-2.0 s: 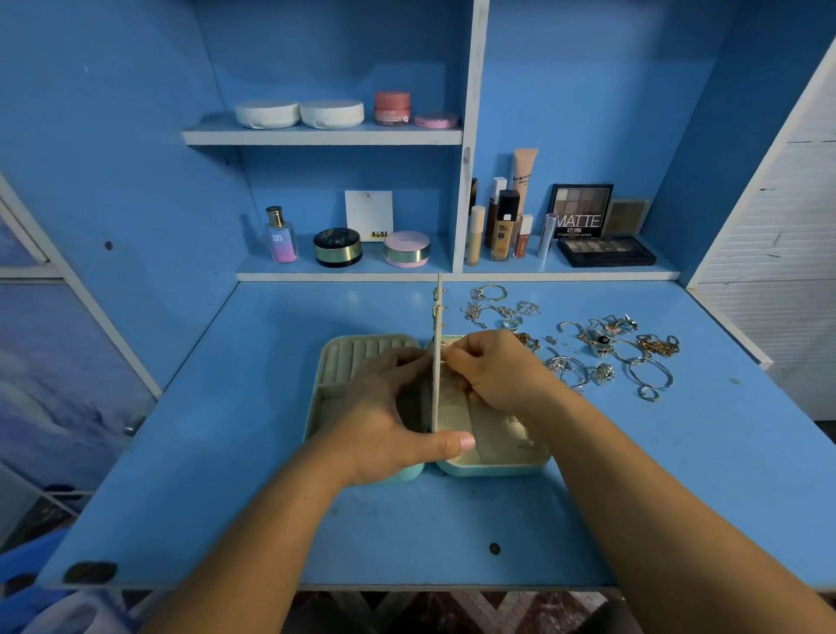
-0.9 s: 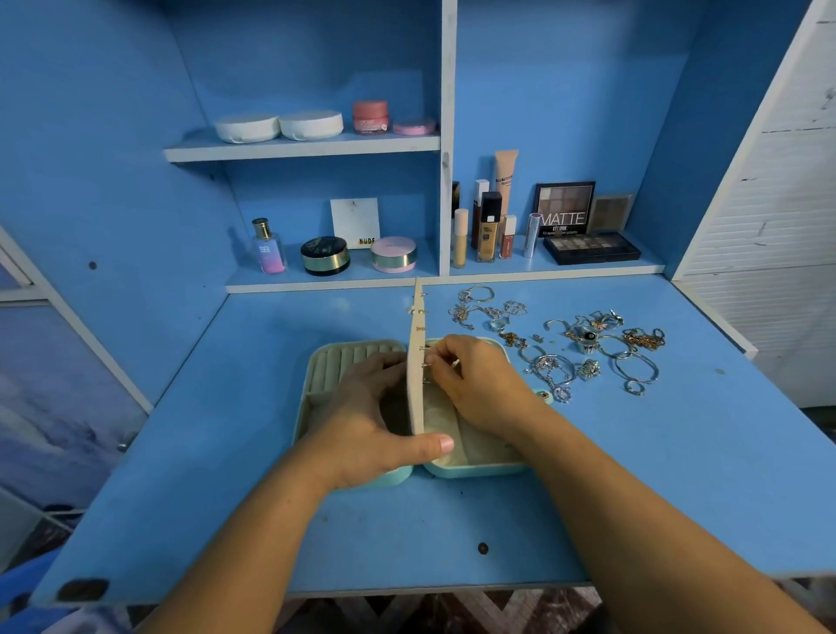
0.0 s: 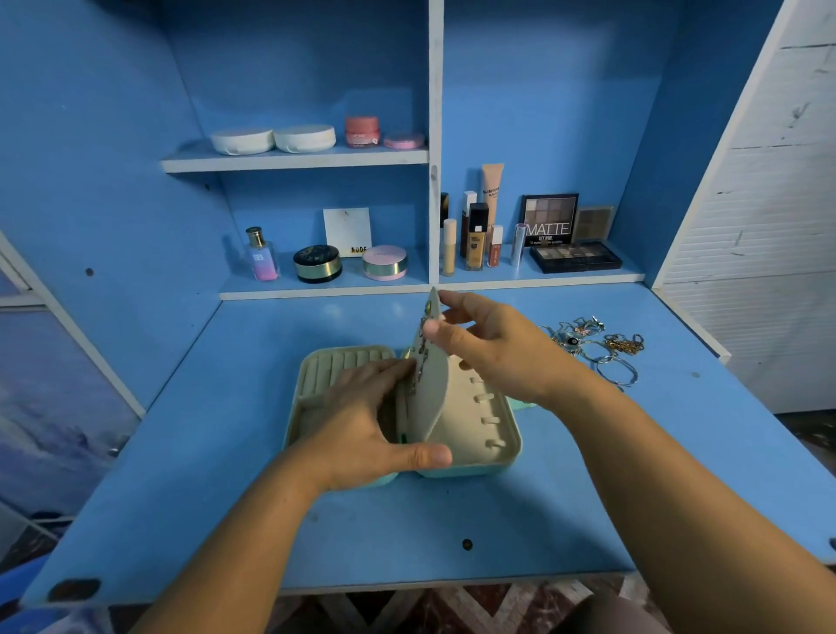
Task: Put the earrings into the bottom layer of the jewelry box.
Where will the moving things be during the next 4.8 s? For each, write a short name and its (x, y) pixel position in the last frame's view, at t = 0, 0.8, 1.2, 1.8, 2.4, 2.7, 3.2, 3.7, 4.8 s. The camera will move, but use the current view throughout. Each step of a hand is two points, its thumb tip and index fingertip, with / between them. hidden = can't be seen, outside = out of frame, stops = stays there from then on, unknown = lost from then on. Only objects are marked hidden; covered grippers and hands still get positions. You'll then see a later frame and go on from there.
small dark stud earring: (522, 343) (522, 343) (522, 343) (522, 343) (522, 343) (506, 371) (479, 417) (482, 413) hidden
left hand: (448, 453)/(415, 354) (460, 449)/(411, 353) (459, 446)/(413, 351) (456, 443)/(411, 352) (453, 431)/(426, 363) (489, 406)/(492, 384) (482, 400)/(486, 408) (487, 393)/(485, 402) (454, 401)/(434, 356)
right hand: (425, 317)/(430, 294) (486, 390)/(491, 360) (564, 324)/(550, 318) (524, 331)/(529, 332) (499, 380)/(489, 380) (493, 343)/(482, 340) (491, 342)/(479, 338) (493, 345)/(478, 333) (513, 343)/(492, 321)

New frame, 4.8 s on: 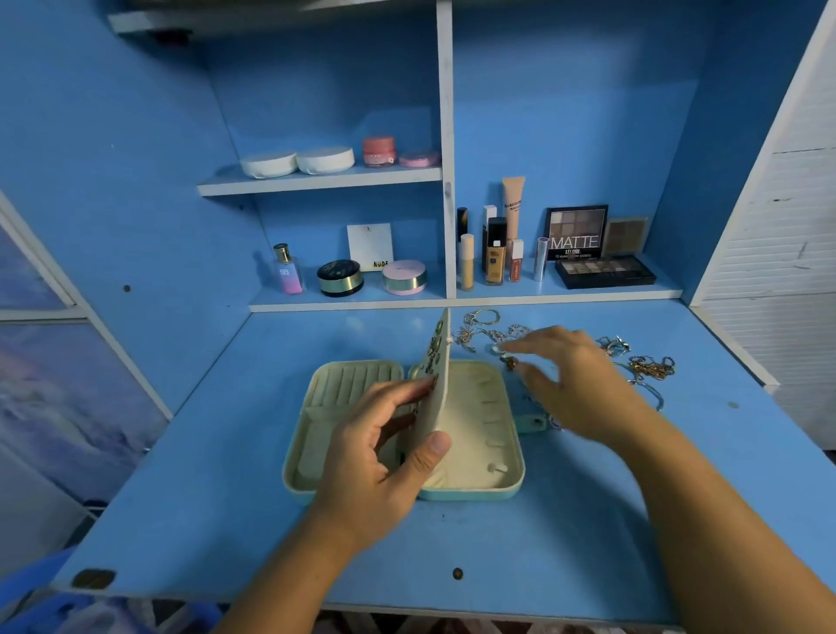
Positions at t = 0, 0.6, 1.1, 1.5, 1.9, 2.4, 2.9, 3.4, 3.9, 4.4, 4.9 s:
left hand: (443, 424)/(430, 375) (420, 424)/(411, 379) (421, 424)/(414, 380) (420, 424)/(412, 379) (421, 424)/(414, 379) (427, 423)/(422, 378) (426, 422)/(425, 379) (429, 422)/(428, 382) (427, 423)/(428, 382) (442, 428)/(437, 385) (479, 479)/(454, 391)
right hand: (521, 363)/(499, 340) (557, 357)/(562, 359) (549, 353)/(550, 354) (554, 352)/(554, 356) (550, 356)/(558, 352) (442, 381)/(437, 388) (441, 376)/(432, 386) (433, 374)/(425, 387) (433, 381)/(433, 384) (448, 381)/(442, 391) (501, 431)/(501, 391)

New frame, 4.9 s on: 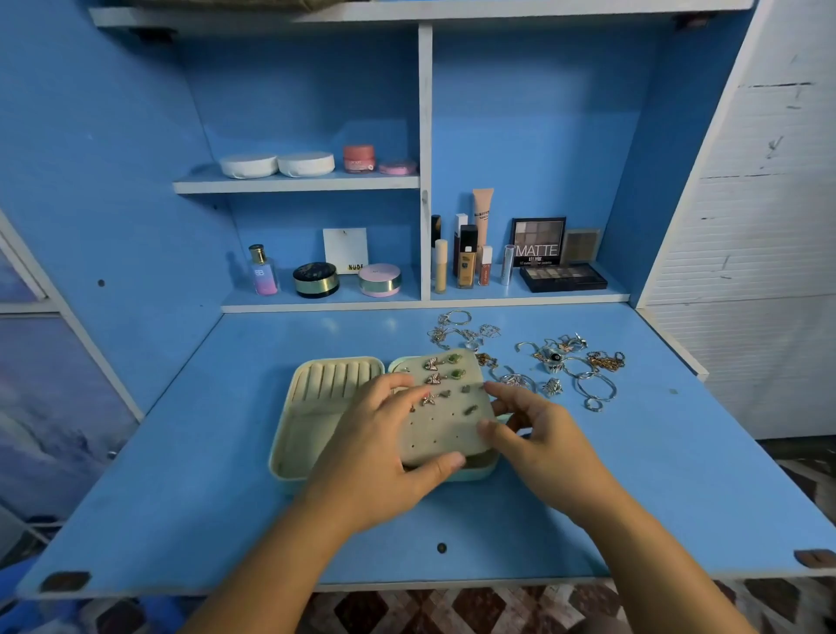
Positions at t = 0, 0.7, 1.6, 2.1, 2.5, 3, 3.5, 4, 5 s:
left hand: (462, 457)/(436, 381) (452, 463)/(427, 389) (454, 465)/(427, 392) (453, 464)/(428, 394) (451, 464)/(426, 391) (452, 462)/(427, 392) (453, 461)/(427, 397) (463, 418)/(459, 405) (450, 413)/(459, 409)
right hand: (479, 416)/(479, 381) (498, 328)/(479, 329) (511, 333)/(503, 334) (494, 349)/(490, 353) (505, 337)/(495, 340) (507, 358)/(495, 360) (465, 405)/(457, 401) (497, 401)/(486, 398) (490, 392)/(477, 376)

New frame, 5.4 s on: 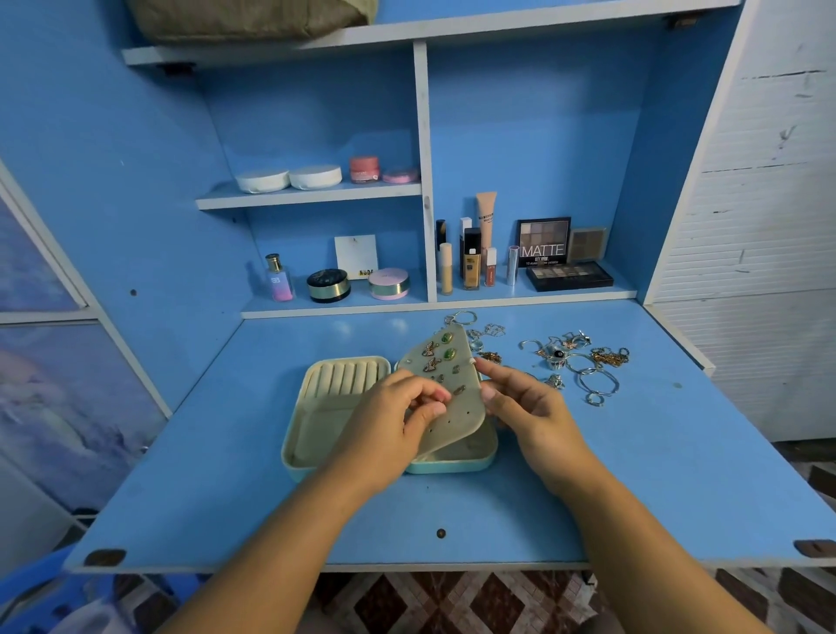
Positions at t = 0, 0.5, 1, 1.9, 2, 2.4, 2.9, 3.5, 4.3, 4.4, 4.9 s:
small dark stud earring: (458, 391) (460, 389) (458, 390) (459, 390) (459, 389) (452, 385) (441, 374) hidden hidden hidden hidden
small dark stud earring: hidden (437, 402) (448, 401) (466, 408) (466, 411) (457, 407) (445, 393) hidden hidden hidden hidden
left hand: (440, 404)/(449, 400) (443, 406)/(441, 400) (448, 408)/(452, 393) (457, 409)/(452, 412) (459, 412)/(453, 416) (466, 434)/(452, 407) (441, 416)/(435, 394) (426, 408)/(421, 386) (395, 403)/(386, 381) stops
right hand: (481, 391)/(470, 363) (484, 393)/(472, 366) (484, 393)/(471, 366) (483, 392)/(471, 363) (483, 392)/(471, 363) (482, 393)/(466, 363) (549, 346)/(536, 342) (543, 356)/(551, 360) (420, 352)/(423, 358) (408, 355)/(411, 363) (395, 350)/(396, 364)

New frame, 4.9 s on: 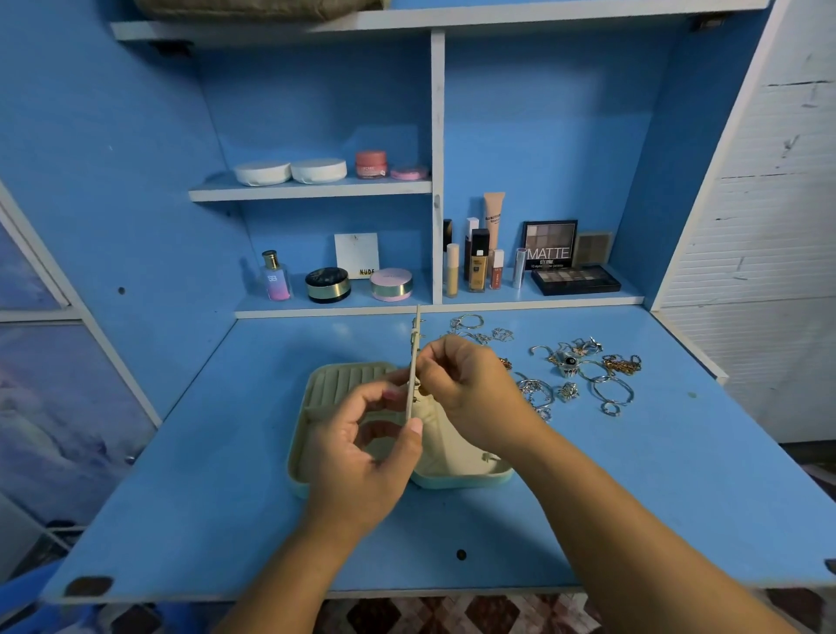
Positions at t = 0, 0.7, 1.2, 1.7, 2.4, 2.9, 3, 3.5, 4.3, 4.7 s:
left hand: (416, 417)/(406, 390) (414, 415)/(404, 393) (417, 416)/(406, 390) (416, 416)/(404, 393) (416, 419)/(405, 394) (418, 418)/(407, 391) (417, 419)/(408, 393) (418, 418)/(408, 390) (422, 418)/(416, 391) (441, 428)/(426, 390)
right hand: (412, 359)/(413, 374) (469, 408)/(469, 408) (467, 417)/(463, 413) (492, 406)/(479, 402) (456, 401)/(457, 405) (431, 391)/(429, 402) (428, 389)/(423, 399) (423, 388)/(418, 403) (421, 392)/(419, 406) (462, 380)/(454, 368)

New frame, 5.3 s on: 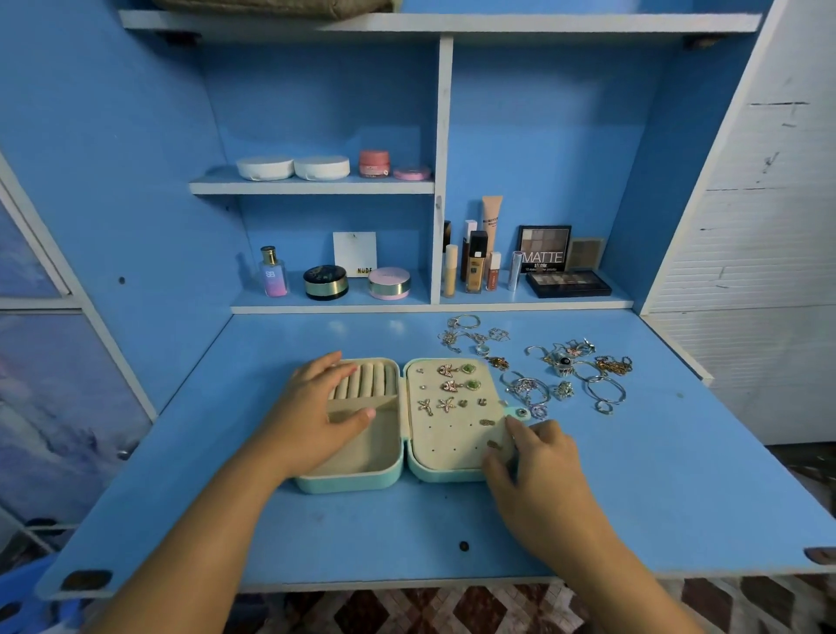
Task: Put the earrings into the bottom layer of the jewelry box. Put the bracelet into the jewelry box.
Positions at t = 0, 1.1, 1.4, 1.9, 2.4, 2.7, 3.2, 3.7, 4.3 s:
mint green jewelry box: (404, 421) (383, 417) (385, 422) (410, 401) (405, 402) stops
small dark stud earring: (486, 422) (433, 353) (400, 351) (414, 334) (403, 334) stops
small dark stud earring: (494, 444) (454, 358) (420, 349) (431, 333) (422, 331) stops
left hand: (372, 408)/(357, 359) (299, 403)/(312, 400) (315, 422)/(331, 396) (342, 407)/(355, 376) (354, 373)/(346, 334) (343, 382)/(334, 344) (346, 381)/(336, 343) (353, 379)/(345, 341) (354, 382)/(345, 344)
right hand: (488, 442)/(498, 422) (461, 398)/(468, 345) (448, 392)/(436, 363) (473, 393)/(449, 350) (463, 385)/(458, 368) (464, 349)/(452, 338) (465, 335)/(475, 333) (512, 357)/(528, 360) (507, 363)/(532, 368)

